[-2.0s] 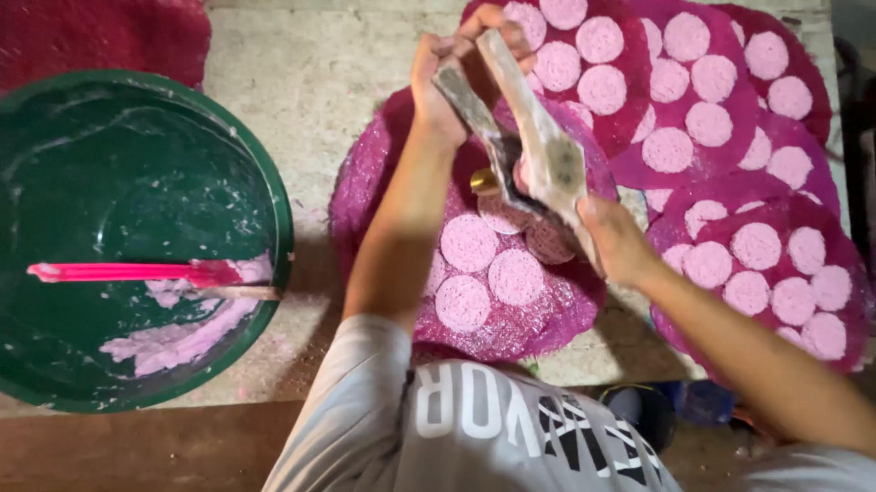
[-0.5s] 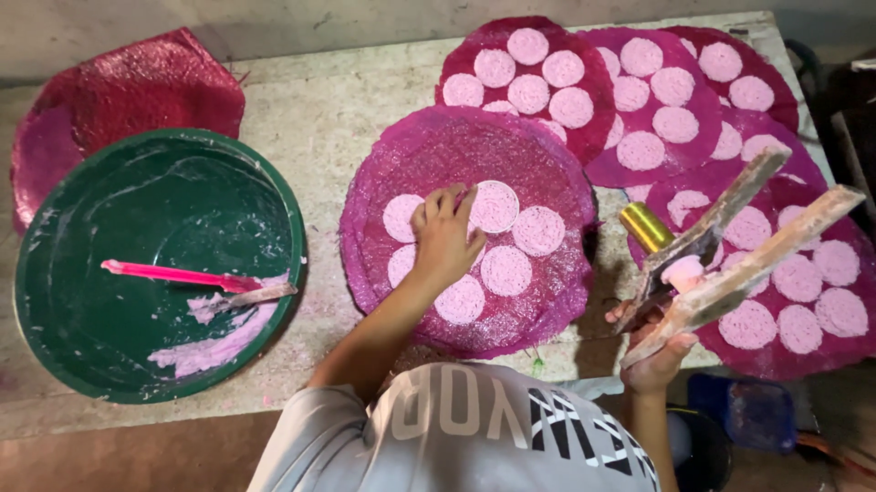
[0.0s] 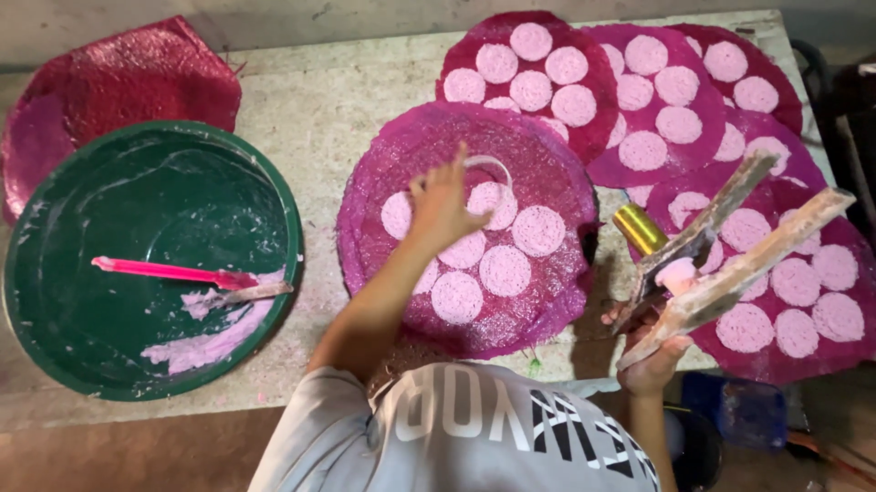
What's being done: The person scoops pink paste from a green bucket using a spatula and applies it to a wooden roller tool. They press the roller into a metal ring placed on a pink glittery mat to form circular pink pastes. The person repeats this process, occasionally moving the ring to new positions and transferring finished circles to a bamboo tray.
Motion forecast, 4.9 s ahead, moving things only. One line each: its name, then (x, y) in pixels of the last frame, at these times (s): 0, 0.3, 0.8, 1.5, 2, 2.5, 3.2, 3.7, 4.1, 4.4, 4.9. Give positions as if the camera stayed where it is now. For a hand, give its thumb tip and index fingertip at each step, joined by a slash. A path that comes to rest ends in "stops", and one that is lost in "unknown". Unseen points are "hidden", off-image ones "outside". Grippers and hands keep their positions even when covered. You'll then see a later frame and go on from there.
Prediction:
wooden dough press with brass nozzle: (687, 280) (675, 269) (489, 206) (443, 156) (424, 153) (437, 141) (535, 127) (672, 235) (721, 263) (739, 290) (475, 397)
thin white ring mold: (483, 184) (443, 171) (434, 177) (420, 187) (420, 187) (420, 187) (438, 183) (453, 175) (534, 165) (547, 175) (548, 197)
left hand: (492, 220)/(457, 145) (451, 202)/(443, 178) (368, 98)/(449, 89) (342, 123)/(358, 126) (320, 107)/(342, 114) (344, 95)/(362, 100) (451, 214)/(423, 146) (463, 207)/(438, 143) (532, 196)/(525, 118) (563, 169)/(547, 119) (480, 411)/(490, 391)
right hand: (689, 347)/(646, 291) (678, 339)/(642, 284) (550, 213)/(527, 250) (472, 157)/(509, 198) (452, 161)/(473, 186) (468, 141)/(498, 183) (567, 202)/(528, 190) (690, 285)/(643, 263) (732, 317)/(683, 275) (746, 339)/(696, 311) (549, 432)/(559, 349)

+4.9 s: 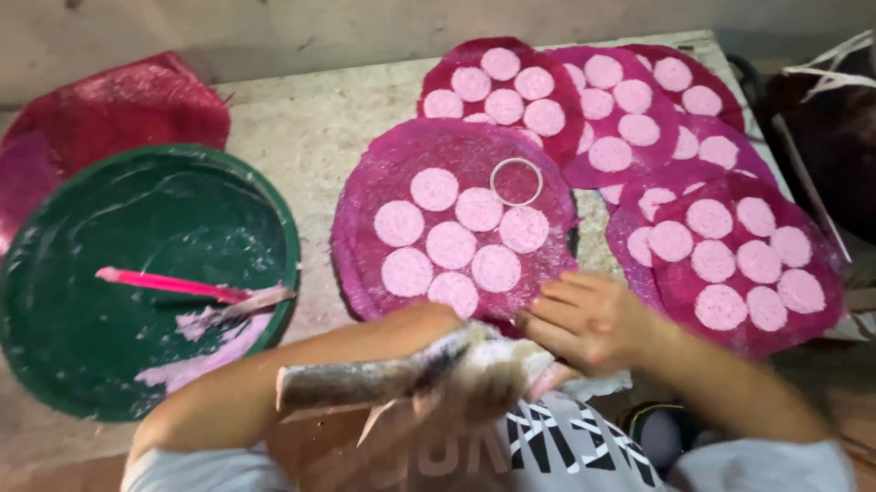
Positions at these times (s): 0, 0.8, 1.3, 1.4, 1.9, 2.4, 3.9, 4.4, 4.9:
wooden dough press with brass nozzle: (458, 369) (123, 489) outside outside (128, 336) (65, 300) (8, 281) outside outside
flat wooden scraper stick: (249, 305) (249, 305) (267, 305) (259, 296) (186, 341) outside (74, 298) (131, 307) (200, 280)
left hand: (464, 383)/(473, 365) outside outside outside (160, 367)/(105, 307) (107, 337)/(82, 319) (71, 325)/(43, 312) (74, 332)/(44, 312) (25, 319)/(9, 302)
right hand: (528, 392)/(530, 316) (177, 417)/(182, 397) (251, 313)/(238, 304) (264, 304)/(260, 292) (178, 363)/(153, 332) (129, 363)/(15, 342) (165, 304)/(171, 346) (189, 306)/(193, 340) (258, 301)/(256, 299)

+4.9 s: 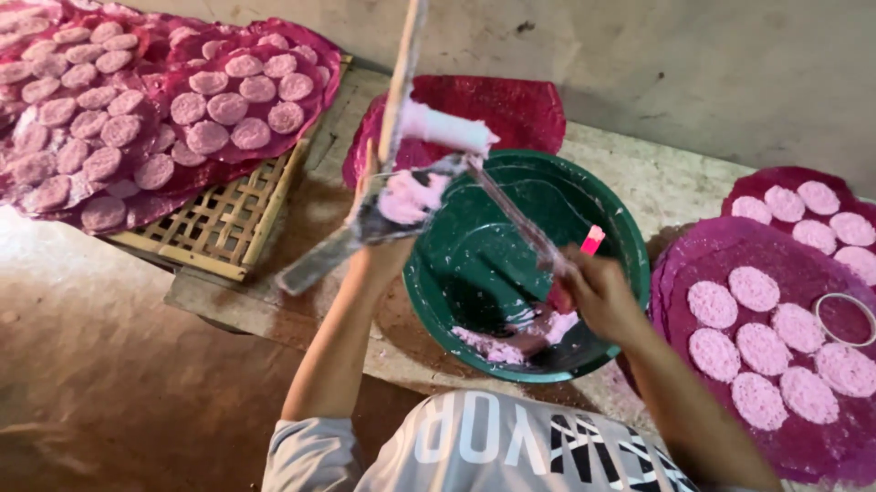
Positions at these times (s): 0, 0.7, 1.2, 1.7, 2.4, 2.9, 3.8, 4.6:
wooden dough press with brass nozzle: (402, 167) (414, 142) (423, 181) (407, 213) (381, 179) (400, 174) (266, 156) (633, 365)
flat wooden scraper stick: (527, 230) (490, 233) (542, 228) (542, 248) (475, 238) (471, 251) (532, 293) (465, 267)
left hand: (426, 198)/(426, 182) (435, 181)/(428, 160) (421, 197)/(411, 174) (411, 235)/(410, 204) (386, 202)/(374, 179) (413, 206)/(392, 162) (294, 195)/(286, 180) (566, 387)/(596, 357)
right hand: (559, 268)/(550, 265) (504, 258)/(503, 224) (561, 240)/(540, 224) (501, 253)/(497, 241) (479, 259)/(460, 211) (480, 261)/(470, 231) (513, 291)/(496, 250) (738, 406)/(745, 358)

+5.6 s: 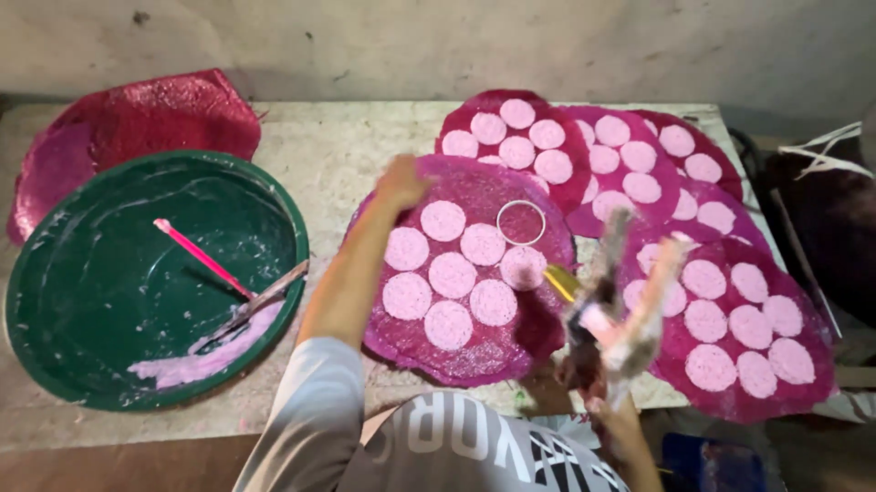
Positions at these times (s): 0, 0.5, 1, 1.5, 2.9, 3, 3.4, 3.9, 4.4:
wooden dough press with brass nozzle: (609, 328) (620, 315) (536, 324) (508, 337) (417, 326) (418, 315) (387, 312) (383, 298) (404, 294)
round purple glittery mesh mat: (461, 269) (449, 268) (429, 287) (447, 290) stops
left hand: (438, 183)/(422, 177) (349, 283)/(341, 271) (345, 332)/(330, 302) (354, 387)/(321, 346) (276, 258)/(321, 244) (285, 250)/(312, 254) (259, 257)/(281, 263) (263, 237)/(286, 243) (294, 242)/(316, 245)
right hand: (597, 408)/(585, 357) (587, 388)/(576, 340) (515, 405)/(508, 352) (496, 417)/(484, 370) (484, 319)/(476, 365) (481, 309)/(484, 353) (431, 314)/(463, 364) (420, 308)/(435, 334) (434, 300)/(456, 340)

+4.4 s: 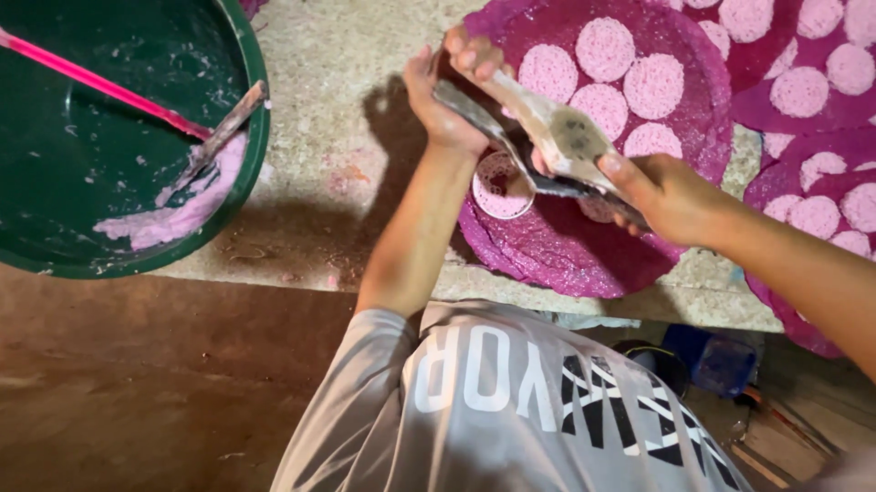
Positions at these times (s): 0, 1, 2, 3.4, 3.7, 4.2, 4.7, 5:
wooden dough press with brass nozzle: (558, 144) (688, 185) (746, 236) (510, 135) (539, 128) (513, 136) (545, 119) (577, 106)
round purple glittery mesh mat: (591, 148) (591, 148) (583, 145) (573, 138) stops
left hand: (422, 51)/(452, 59) (515, 229)/(496, 142) (489, 212)/(436, 162) (373, 64)/(410, 78) (411, 60)/(438, 79) (390, 60)/(421, 78) (425, 64)/(488, 61) (474, 105)/(481, 114)
right hand: (603, 156)/(602, 209) (725, 262)/(641, 220) (775, 300)/(699, 251) (564, 139)/(581, 195) (585, 133)/(613, 183) (567, 137)/(585, 186) (601, 122)/(617, 173) (635, 127)/(623, 166)

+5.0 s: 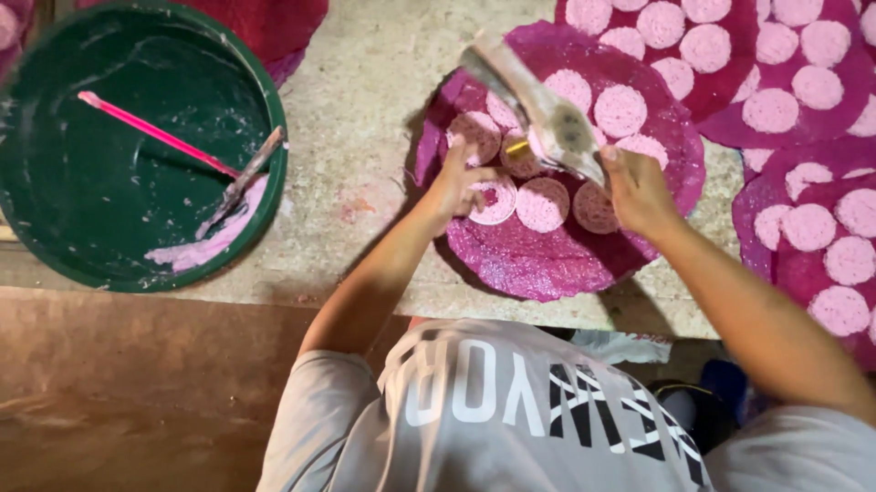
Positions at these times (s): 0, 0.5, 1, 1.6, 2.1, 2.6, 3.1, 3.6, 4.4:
wooden dough press with brass nozzle: (554, 130) (482, 256) outside outside outside outside outside outside outside
pink plastic spatula: (160, 135) (160, 135) (160, 135) (160, 135) (160, 135) (172, 159) (144, 225) (210, 260) (213, 284)
green plastic basin: (136, 146) (136, 146) (136, 146) (136, 146) (136, 146) (136, 146) (136, 146) (183, 152) (137, 165)
left hand: (458, 136)/(470, 143) (483, 292)/(493, 257) (381, 449)/(415, 422) outside outside outside (17, 324)/(21, 308) (38, 318)/(39, 305) (36, 314)/(35, 307)
right hand: (609, 146)/(607, 184) (548, 316)/(547, 277) outside/(468, 468) (85, 245)/(68, 234) (112, 243)/(108, 237) (121, 196)/(127, 193) (65, 255)/(67, 251) (150, 289)/(157, 280) (167, 303)/(154, 295)

